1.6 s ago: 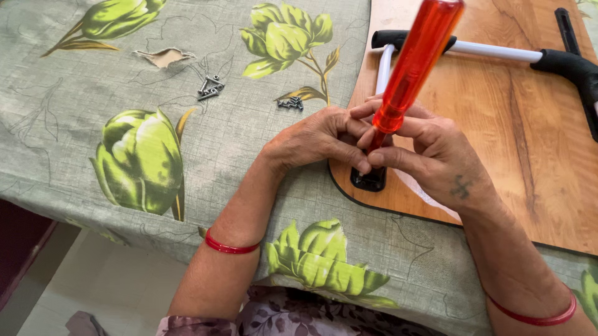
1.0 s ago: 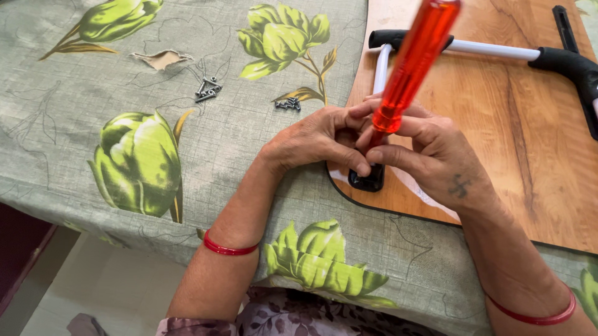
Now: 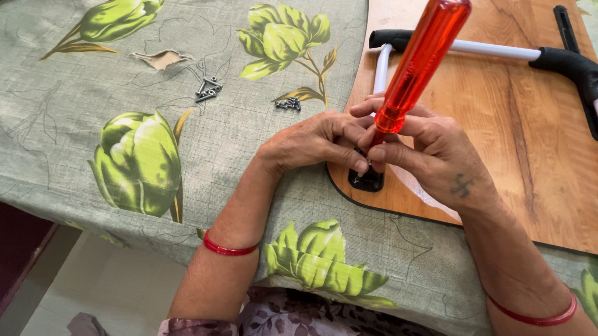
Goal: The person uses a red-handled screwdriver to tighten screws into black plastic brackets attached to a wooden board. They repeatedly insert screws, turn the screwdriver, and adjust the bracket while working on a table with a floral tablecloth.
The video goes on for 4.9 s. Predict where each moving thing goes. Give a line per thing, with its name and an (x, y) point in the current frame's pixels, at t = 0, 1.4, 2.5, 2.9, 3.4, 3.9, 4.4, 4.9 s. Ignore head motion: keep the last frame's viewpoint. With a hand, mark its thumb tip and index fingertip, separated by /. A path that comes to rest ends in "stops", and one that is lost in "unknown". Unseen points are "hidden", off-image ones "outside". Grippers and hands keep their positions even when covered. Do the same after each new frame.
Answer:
red-handled screwdriver: (405, 89) (453, 81) (433, 72) (435, 72) (438, 73) (439, 69) (444, 65) (454, 64)
left hand: (362, 172)/(370, 161) (350, 162)/(348, 152) (350, 178)/(343, 177) (358, 184)/(349, 176) (277, 98)/(274, 96) (286, 97)/(279, 93) (290, 106)/(283, 100) (271, 86)/(280, 81)
right hand: (370, 154)/(365, 145) (391, 142)/(383, 136) (392, 135)/(390, 129) (393, 134)/(391, 127) (398, 123)/(396, 118) (399, 127)/(396, 119) (407, 121)/(400, 116) (411, 114)/(408, 110)

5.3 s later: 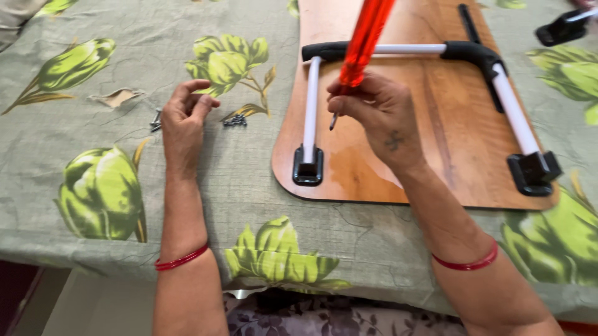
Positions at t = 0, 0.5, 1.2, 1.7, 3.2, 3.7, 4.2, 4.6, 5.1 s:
red-handled screwdriver: (358, 56) (481, 26) outside outside outside stops
left hand: (208, 99)/(209, 88) (446, 35)/outside outside outside outside outside outside outside outside
right hand: (333, 100)/(331, 91) (494, 78)/(501, 55) (555, 111)/(566, 84) (548, 119)/(553, 92) (540, 130)/(536, 116) (575, 107)/(584, 83) (580, 106)/(580, 76) (582, 105)/(581, 71) (561, 123)/(571, 84)

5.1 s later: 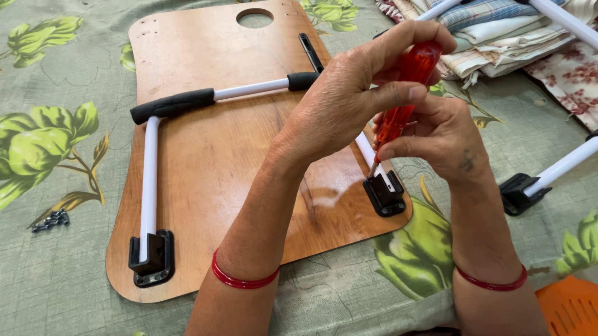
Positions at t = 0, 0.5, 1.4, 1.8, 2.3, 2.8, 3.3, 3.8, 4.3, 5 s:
left hand: (429, 91)/(445, 46) (420, 121)/(443, 44) (416, 127)/(434, 64) (415, 121)/(408, 75) (412, 117)/(407, 93) (408, 115)/(418, 60) (416, 113)/(404, 77) (407, 107)/(406, 62) (406, 96)/(423, 28) (417, 99)/(423, 33)
right hand: (384, 154)/(383, 118) (403, 142)/(385, 133) (383, 155)/(383, 133) (376, 158)/(375, 144) (379, 154)/(377, 141) (379, 154)/(377, 138) (375, 152)/(376, 138) (380, 150)/(372, 126) (384, 140)/(374, 122) (382, 143)/(378, 128)

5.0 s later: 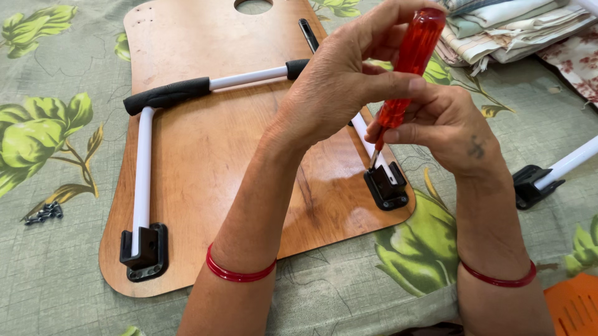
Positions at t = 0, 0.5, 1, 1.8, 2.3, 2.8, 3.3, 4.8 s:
left hand: (427, 85)/(436, 11) (418, 89)/(429, 22) (430, 92)/(422, 38) (428, 88)/(436, 16) (435, 93)/(422, 48) (426, 91)/(396, 64) (424, 94)/(424, 29) (421, 100)/(421, 33)
right hand: (389, 134)/(384, 118) (386, 137)/(382, 112) (378, 138)/(380, 119) (385, 135)/(384, 116) (382, 136)/(378, 116) (387, 147)/(377, 121) (383, 140)/(373, 113) (379, 144)/(369, 126)

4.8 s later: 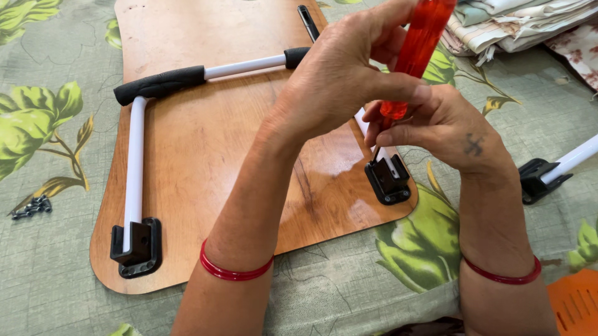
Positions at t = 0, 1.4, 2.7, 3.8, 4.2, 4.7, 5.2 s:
red-handled screwdriver: (408, 67) (406, 70) (468, 50) (159, 66) (151, 93) (166, 98) (166, 101)
small dark screw: hidden hidden (360, 133) (3, 129) outside (26, 128) (52, 133)
left hand: (426, 91)/(428, 19) (414, 94)/(434, 12) (365, 67)/(382, 31) outside outside (29, 138)/(29, 117) (41, 140)/(44, 129)
right hand: (382, 138)/(372, 119) (381, 145)/(374, 135) (389, 107)/(395, 89) (70, 105)/(62, 88) (54, 121)/(51, 106) (76, 112)/(75, 100) (81, 113)/(79, 105)

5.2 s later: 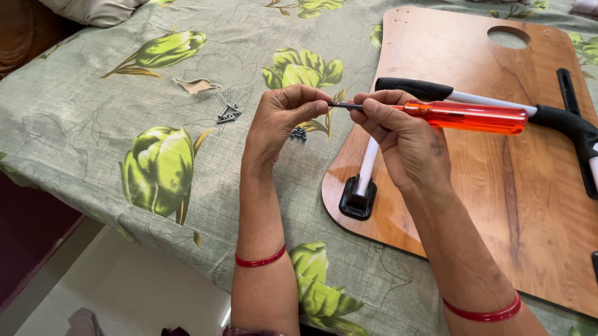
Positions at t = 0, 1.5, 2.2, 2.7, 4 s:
red-handled screwdriver: (435, 114) (451, 98) (553, 67) outside outside
left hand: (326, 107)/(325, 100) (295, 127)/(296, 123) (352, 99)/(352, 94) outside outside
right hand: (374, 101)/(372, 95) (374, 106)/(382, 105) (487, 81)/(498, 83) outside outside

